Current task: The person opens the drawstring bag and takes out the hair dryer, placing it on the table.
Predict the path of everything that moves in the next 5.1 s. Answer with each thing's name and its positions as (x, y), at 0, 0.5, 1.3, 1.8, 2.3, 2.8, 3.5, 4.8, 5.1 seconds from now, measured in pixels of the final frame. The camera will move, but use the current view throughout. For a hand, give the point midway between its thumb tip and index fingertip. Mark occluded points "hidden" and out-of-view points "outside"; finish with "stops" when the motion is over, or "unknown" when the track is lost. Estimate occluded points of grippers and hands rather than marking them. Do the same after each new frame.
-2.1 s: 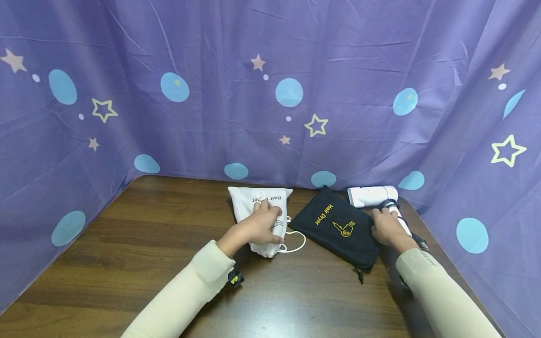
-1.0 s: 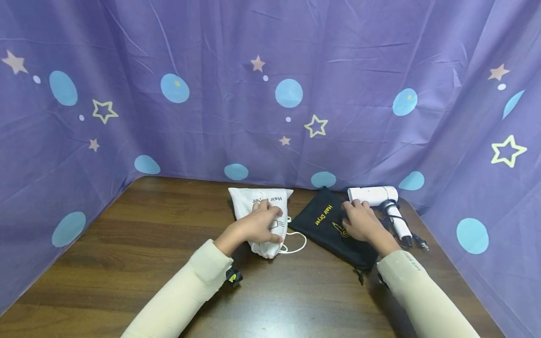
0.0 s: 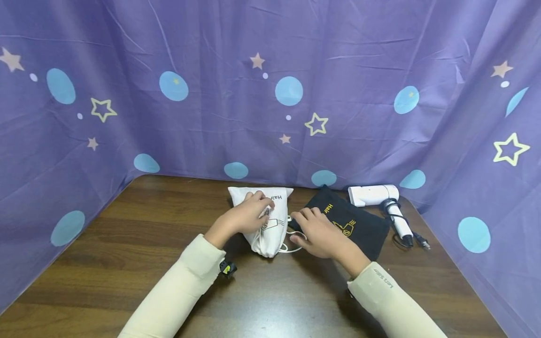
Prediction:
white drawstring bag: (265, 217) (264, 217) (264, 215) (264, 207) (265, 199) (266, 196) (269, 194) stops
left hand: (265, 213) (260, 209) (259, 209) (252, 205) (253, 216) (254, 204) (253, 192) (261, 191) (261, 191)
right hand: (285, 226) (264, 243) (263, 249) (262, 234) (264, 215) (267, 201) (271, 196) stops

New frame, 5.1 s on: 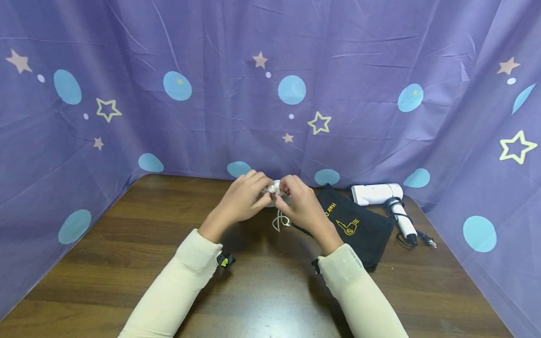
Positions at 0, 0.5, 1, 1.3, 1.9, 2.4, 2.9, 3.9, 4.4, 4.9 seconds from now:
left hand: (264, 190) (260, 188) (263, 188) (258, 186) (256, 188) (252, 182) (247, 185) (248, 182) (243, 186) (242, 186)
right hand: (274, 193) (277, 189) (275, 190) (278, 189) (277, 190) (280, 187) (282, 186) (290, 186) (295, 186) (297, 189)

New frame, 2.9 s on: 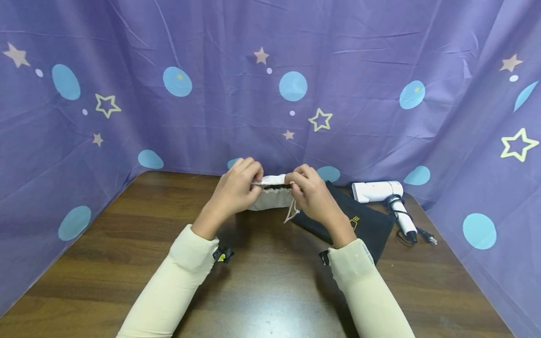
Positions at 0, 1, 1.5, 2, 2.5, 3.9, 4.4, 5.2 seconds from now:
left hand: (248, 182) (249, 179) (244, 183) (243, 183) (242, 184) (247, 192) (248, 197) (251, 208)
right hand: (283, 183) (291, 183) (296, 184) (298, 186) (302, 188) (301, 193) (298, 196) (300, 209)

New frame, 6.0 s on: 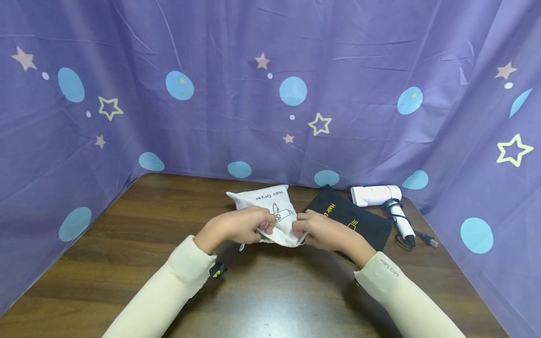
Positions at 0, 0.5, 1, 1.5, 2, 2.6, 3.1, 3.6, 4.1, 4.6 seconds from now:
left hand: (254, 234) (254, 244) (255, 248) (255, 232) (256, 228) (255, 228) (254, 226) (242, 213) (229, 204) (221, 205)
right hand: (298, 237) (297, 246) (304, 248) (297, 242) (279, 259) (275, 243) (270, 232) (272, 231) (275, 230) (278, 228)

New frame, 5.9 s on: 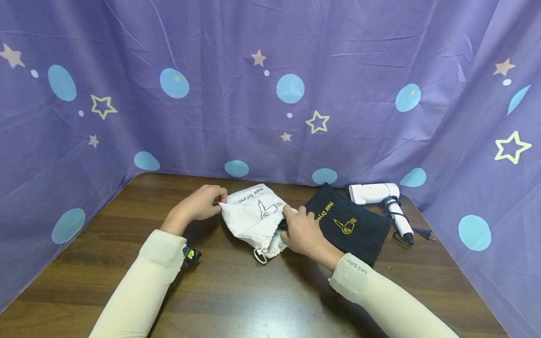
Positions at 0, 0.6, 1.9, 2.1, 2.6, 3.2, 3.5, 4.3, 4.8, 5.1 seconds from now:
left hand: (213, 206) (210, 203) (218, 211) (216, 210) (210, 205) (213, 212) (218, 218) (212, 208) (216, 208) (221, 208)
right hand: (280, 225) (282, 224) (287, 220) (287, 220) (288, 220) (291, 222) (291, 221) stops

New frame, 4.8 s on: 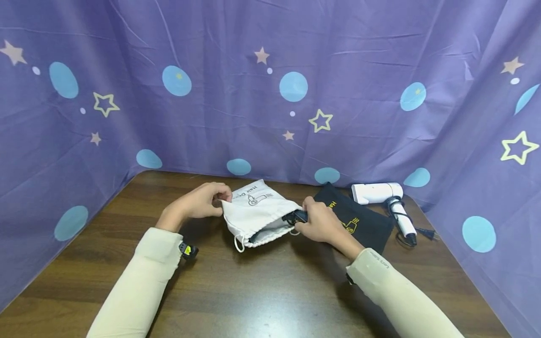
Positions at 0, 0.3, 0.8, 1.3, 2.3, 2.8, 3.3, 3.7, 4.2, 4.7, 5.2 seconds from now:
white drawstring bag: (258, 210) (261, 209) (260, 205) (262, 203) (257, 201) (255, 207) (249, 218) (244, 226) (243, 227) (236, 225) (239, 228)
dark teal hair dryer: (290, 218) (290, 216) (286, 216) (285, 214) (282, 214) (282, 220) (280, 225) (281, 227) (281, 227) (273, 221) (273, 222)
left hand: (217, 207) (223, 207) (219, 200) (224, 201) (215, 199) (218, 198) (246, 197) (249, 201) (241, 200) (229, 195) (239, 201)

